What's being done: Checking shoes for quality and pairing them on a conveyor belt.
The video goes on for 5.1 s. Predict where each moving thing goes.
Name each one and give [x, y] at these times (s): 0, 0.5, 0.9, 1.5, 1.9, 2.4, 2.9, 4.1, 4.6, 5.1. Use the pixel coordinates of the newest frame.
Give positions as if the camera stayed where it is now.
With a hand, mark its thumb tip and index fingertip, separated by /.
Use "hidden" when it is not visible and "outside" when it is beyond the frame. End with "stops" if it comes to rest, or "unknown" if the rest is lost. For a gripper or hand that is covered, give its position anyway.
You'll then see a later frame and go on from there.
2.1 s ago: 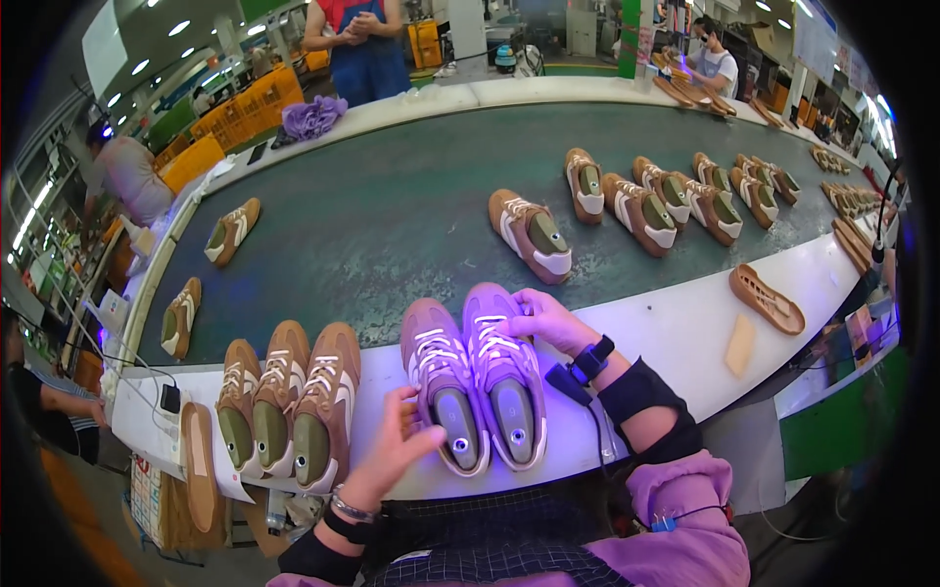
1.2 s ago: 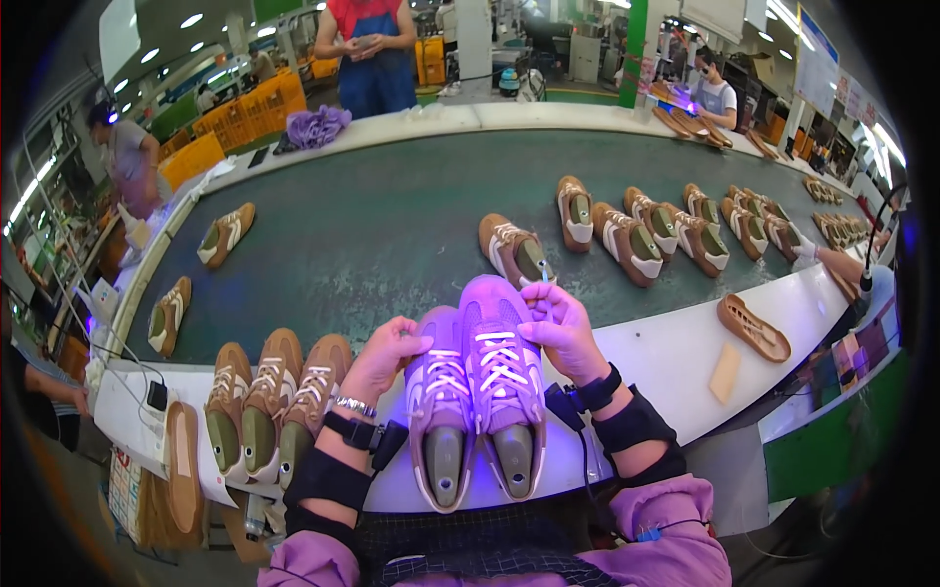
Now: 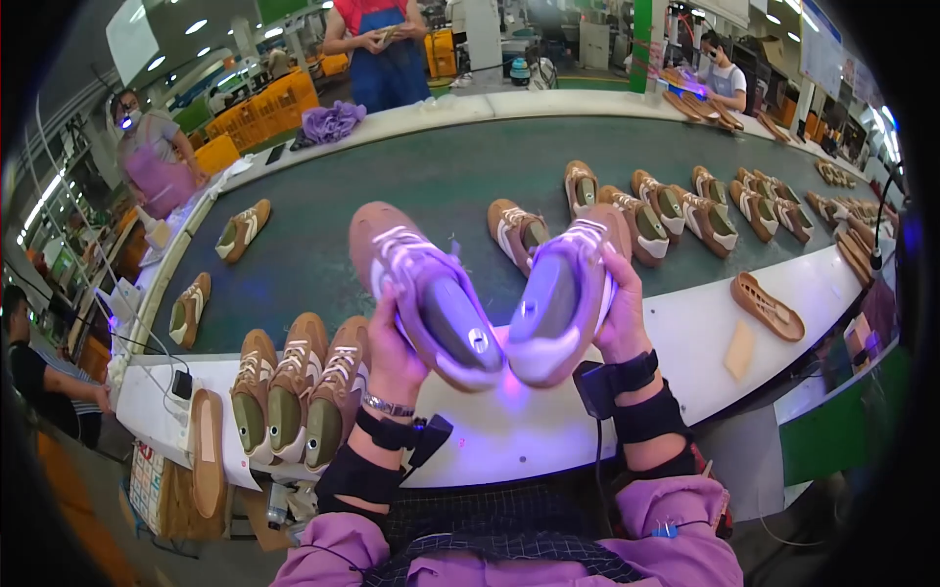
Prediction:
brown sneaker with white trim: [423, 296] [413, 286] [409, 284] [409, 281] [397, 279] [403, 295] [401, 309] [451, 177] [476, 139] [418, 30]
brown sneaker with white trim: [567, 296] [567, 284] [569, 285] [569, 289] [579, 290] [567, 301] [543, 316] [640, 354] [650, 367] [659, 363]
left hand: [392, 287]/[425, 271] [393, 292]/[403, 277] [387, 294]/[400, 281] [391, 296]/[403, 283] [391, 300]/[399, 281] [422, 337]/[450, 295] [423, 342]/[461, 303] [417, 172]/[451, 168] [445, 139]/[460, 132] [415, 132]/[438, 146]
right hand: [597, 260]/[571, 247] [606, 270]/[592, 257] [605, 276]/[590, 264] [602, 279]/[588, 266] [609, 280]/[597, 265] [600, 301]/[564, 283] [567, 322]/[537, 297] [675, 340]/[646, 324] [681, 355]/[649, 345] [692, 351]/[656, 342]

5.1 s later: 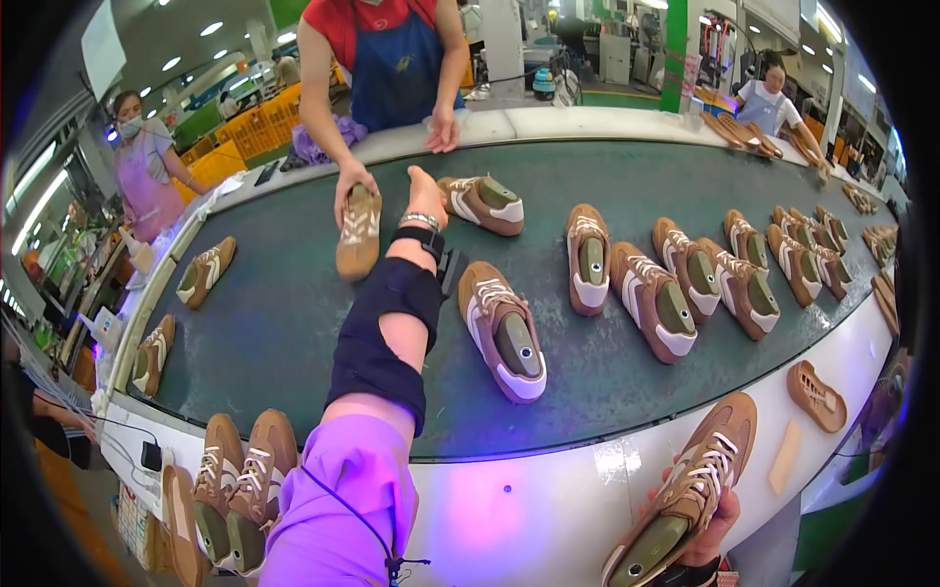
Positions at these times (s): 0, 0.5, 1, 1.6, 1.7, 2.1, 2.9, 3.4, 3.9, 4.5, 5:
brown sneaker with white trim: [687, 492] [693, 491] [690, 491] [700, 488] [702, 483] [708, 511] [754, 528] stops
brown sneaker with white trim: [358, 230] [377, 293] [418, 309] [445, 331] [456, 380] [512, 542] [531, 573] [531, 573] [544, 570] outside outside
brown sneaker with white trim: [261, 484] [261, 484] [261, 484] [261, 484] [261, 484] [261, 484] [339, 524] [412, 525] [442, 524] [451, 565] [433, 560]
left hand: [411, 166]/[442, 183] [387, 252]/[364, 265] [423, 285]/[421, 267] [460, 355]/[476, 322] [495, 433]/[517, 418] [511, 583]/[536, 584] outside/[327, 537] [364, 513]/[336, 464] [415, 487]/[396, 450] [441, 512]/[405, 463] [389, 573]/[385, 482]
right hand: [728, 486]/[689, 464] [728, 490]/[700, 480] [732, 483]/[700, 459] [742, 474]/[710, 450] [747, 468]/[722, 446] [733, 511]/[766, 465] [622, 578]/[649, 543] [553, 431]/[563, 430] [533, 470]/[537, 443] [576, 496]/[578, 455] [597, 579]/[533, 496]

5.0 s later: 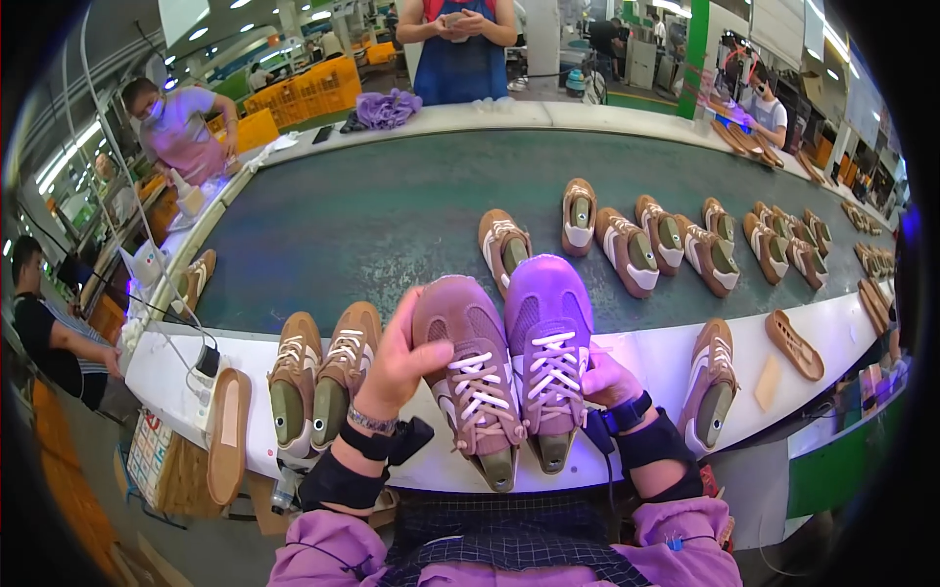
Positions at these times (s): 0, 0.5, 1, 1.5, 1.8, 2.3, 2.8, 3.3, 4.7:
brown sneaker with white trim: [549, 360] [563, 360] [590, 293] [586, 297] [588, 297] [590, 297] [594, 300] [591, 305] [583, 362]
brown sneaker with white trim: [468, 379] [484, 374] [448, 295] [441, 296] [441, 295] [440, 294] [428, 297] [427, 306] [522, 439]
brown sneaker with white trim: [345, 371] [345, 371] [345, 371] [345, 371] [345, 371] [345, 371] [345, 371] [345, 371] [390, 389]
left hand: [450, 349]/[448, 298] [456, 378]/[479, 346] [422, 304]/[435, 285] [420, 302]/[433, 293] [421, 303]/[432, 292] [422, 302]/[433, 292] [421, 307]/[422, 291] [422, 312]/[424, 297] [402, 419]/[376, 398]
right hand: [586, 389]/[537, 340] [581, 393]/[540, 339] [620, 288]/[601, 275] [616, 299]/[602, 288] unknown

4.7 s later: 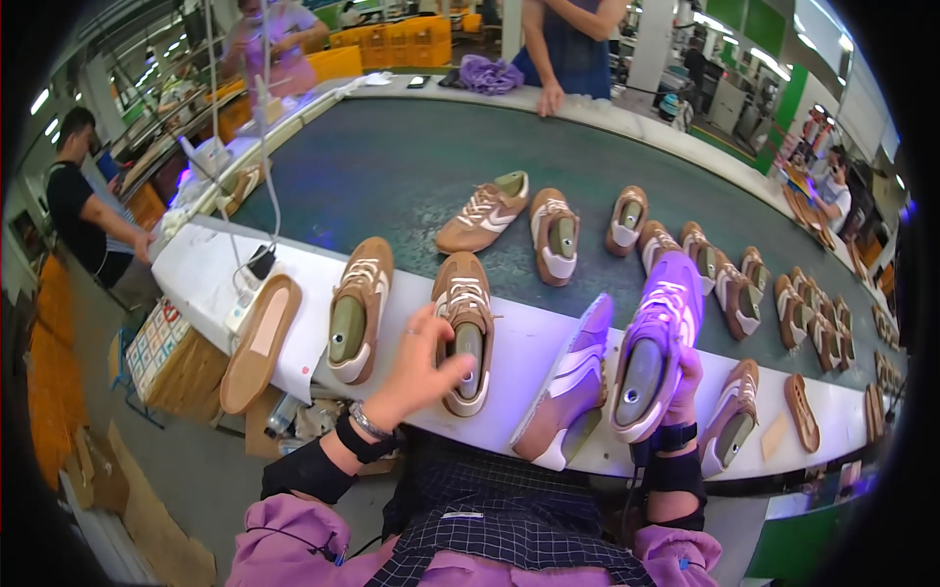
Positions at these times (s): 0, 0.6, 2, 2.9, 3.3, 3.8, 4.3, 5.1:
brown sneaker with white trim: [656, 345] [641, 363] [666, 333] [673, 338] [681, 340] [663, 305] [648, 288] [588, 185]
brown sneaker with white trim: [463, 332] [535, 353] [518, 298] [519, 299] [518, 307] [416, 184] [396, 205] [392, 174]
left hand: [467, 363]/[443, 337] [521, 320]/[521, 330] [502, 295]/[510, 284] [515, 300]/[516, 285] [515, 306]/[517, 287] [386, 180]/[424, 180] [345, 223]/[384, 195] [373, 167]/[390, 170]
right hand: [684, 345]/[645, 328] [662, 358]/[631, 345] [685, 341]/[663, 323] [684, 344]/[666, 331] [689, 347]/[677, 327] [693, 299]/[649, 283] [684, 295]/[628, 292] [599, 173]/[583, 176]

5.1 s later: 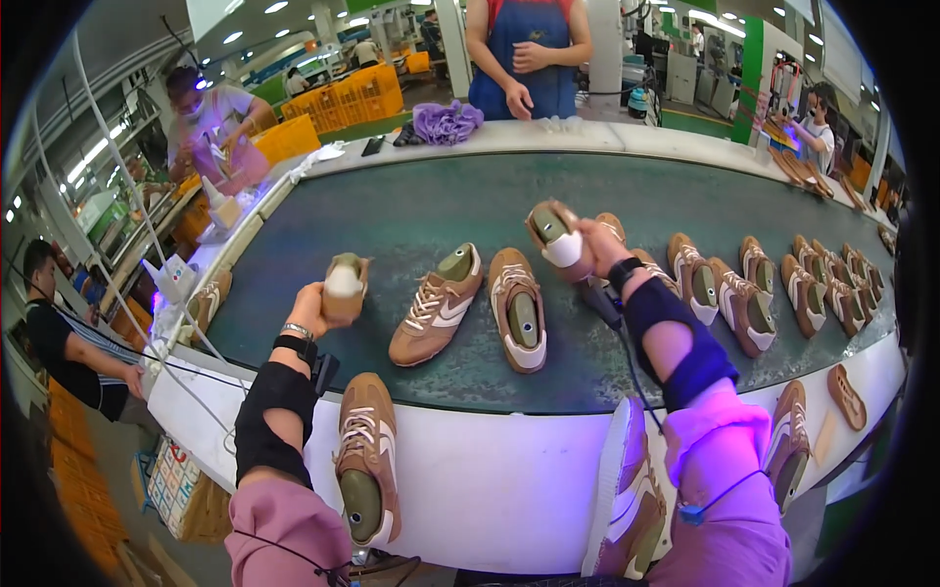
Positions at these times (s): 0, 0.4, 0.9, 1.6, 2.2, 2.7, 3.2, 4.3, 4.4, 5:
brown sneaker with white trim: [436, 305] [436, 305] [436, 288] [488, 502] [455, 512] [474, 523] stops
brown sneaker with white trim: [562, 241] [552, 258] stops
brown sneaker with white trim: [626, 496] [626, 496] [626, 496] [642, 501] [520, 512] [553, 517] stops
brown sneaker with white trim: [345, 289] [359, 350] stops
brown sneaker with white trim: [517, 308] [517, 308] [517, 308] [517, 308] [517, 308] [501, 313] [616, 361] [750, 435] [724, 426] [674, 413]
left hand: [325, 284]/[344, 280] [421, 277]/[393, 255] [445, 283]/[429, 262] [452, 530]/[508, 508] [444, 486]/[456, 457] [525, 322]/[495, 315] [603, 387]/[601, 367] [737, 469]/[734, 468] [713, 464]/[719, 453] [643, 428]/[685, 415]
right hand: [572, 223]/[554, 230] [574, 262]/[573, 267] [683, 355]/[676, 349] [652, 521]/[669, 477] [508, 487]/[528, 447] [647, 429]/[668, 387] [681, 398]/[673, 385] [804, 466]/[832, 426] [806, 455]/[834, 427] [782, 454]/[779, 431]

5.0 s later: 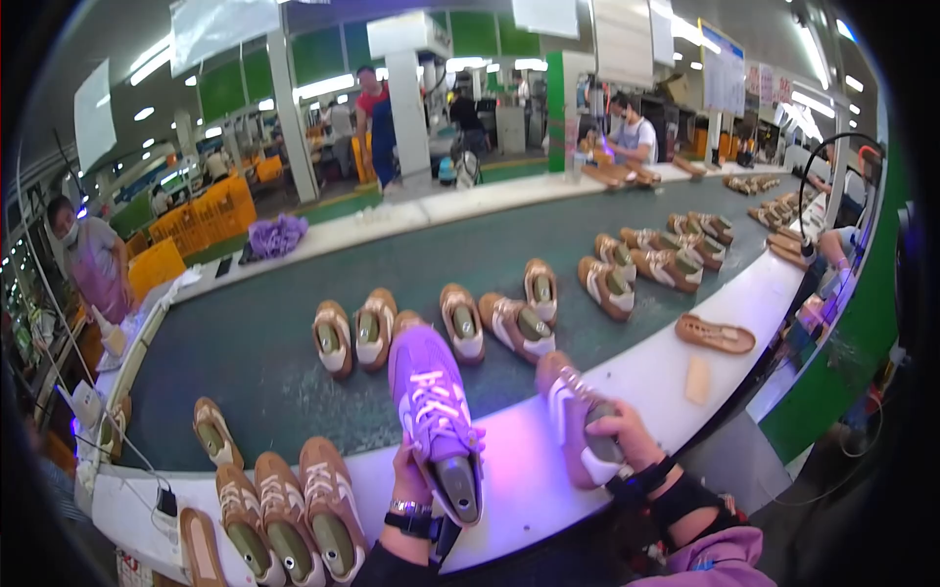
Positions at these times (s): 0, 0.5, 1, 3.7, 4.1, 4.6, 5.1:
brown sneaker with white trim: [577, 418] [452, 392] [488, 385] [522, 405] [536, 353] [544, 365] [544, 364]
brown sneaker with white trim: [436, 423] [399, 423] [429, 411] [441, 425] [407, 397] stops
left hand: [393, 435]/[461, 424] [384, 443]/[411, 416] [408, 413]/[433, 401] [408, 429]/[430, 406] [381, 402]/[390, 386] stops
right hand: [588, 426]/[582, 408] [490, 408]/[491, 362] [512, 397]/[493, 379] [541, 390]/[510, 387] [562, 343]/[537, 340] [566, 357]/[537, 358] [566, 358]/[538, 357]

